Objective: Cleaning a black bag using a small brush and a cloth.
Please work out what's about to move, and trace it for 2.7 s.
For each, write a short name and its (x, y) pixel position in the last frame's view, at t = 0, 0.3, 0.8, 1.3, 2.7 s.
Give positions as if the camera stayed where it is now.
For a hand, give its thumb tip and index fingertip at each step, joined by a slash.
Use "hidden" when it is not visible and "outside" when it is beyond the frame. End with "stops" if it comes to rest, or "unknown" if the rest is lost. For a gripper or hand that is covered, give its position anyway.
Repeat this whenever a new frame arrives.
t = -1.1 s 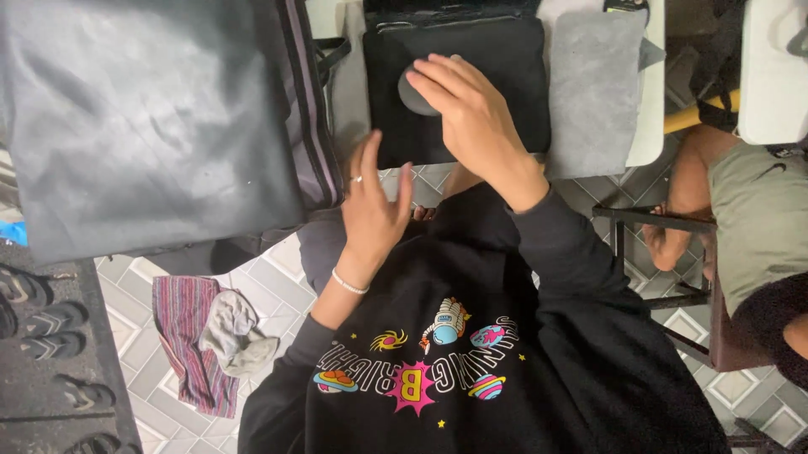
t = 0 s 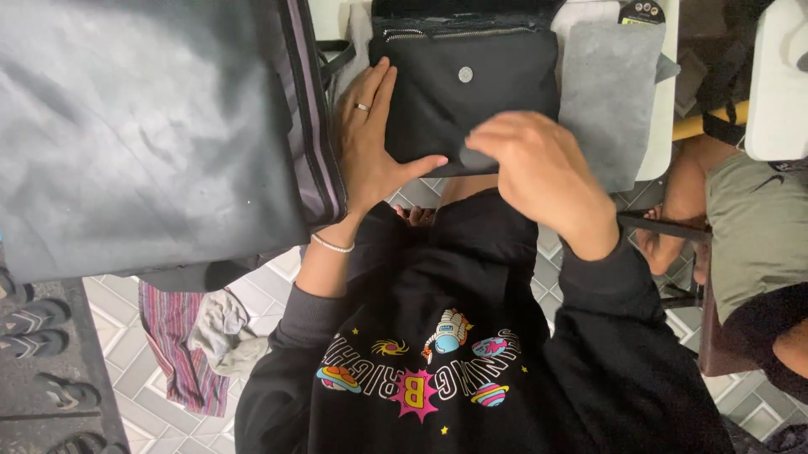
round gray cleaning pad: (487, 145) (423, 102) (492, 152) (452, 92) (411, 74)
left hand: (449, 157)/(393, 68) (453, 160)/(361, 50) (454, 162)/(363, 54) (461, 138)/(379, 39) (374, 126)/(337, 54)
right hand: (511, 147)/(469, 141) (439, 120)/(405, 99) (512, 166)/(474, 151) (451, 111)/(431, 90) (429, 81)/(395, 60)

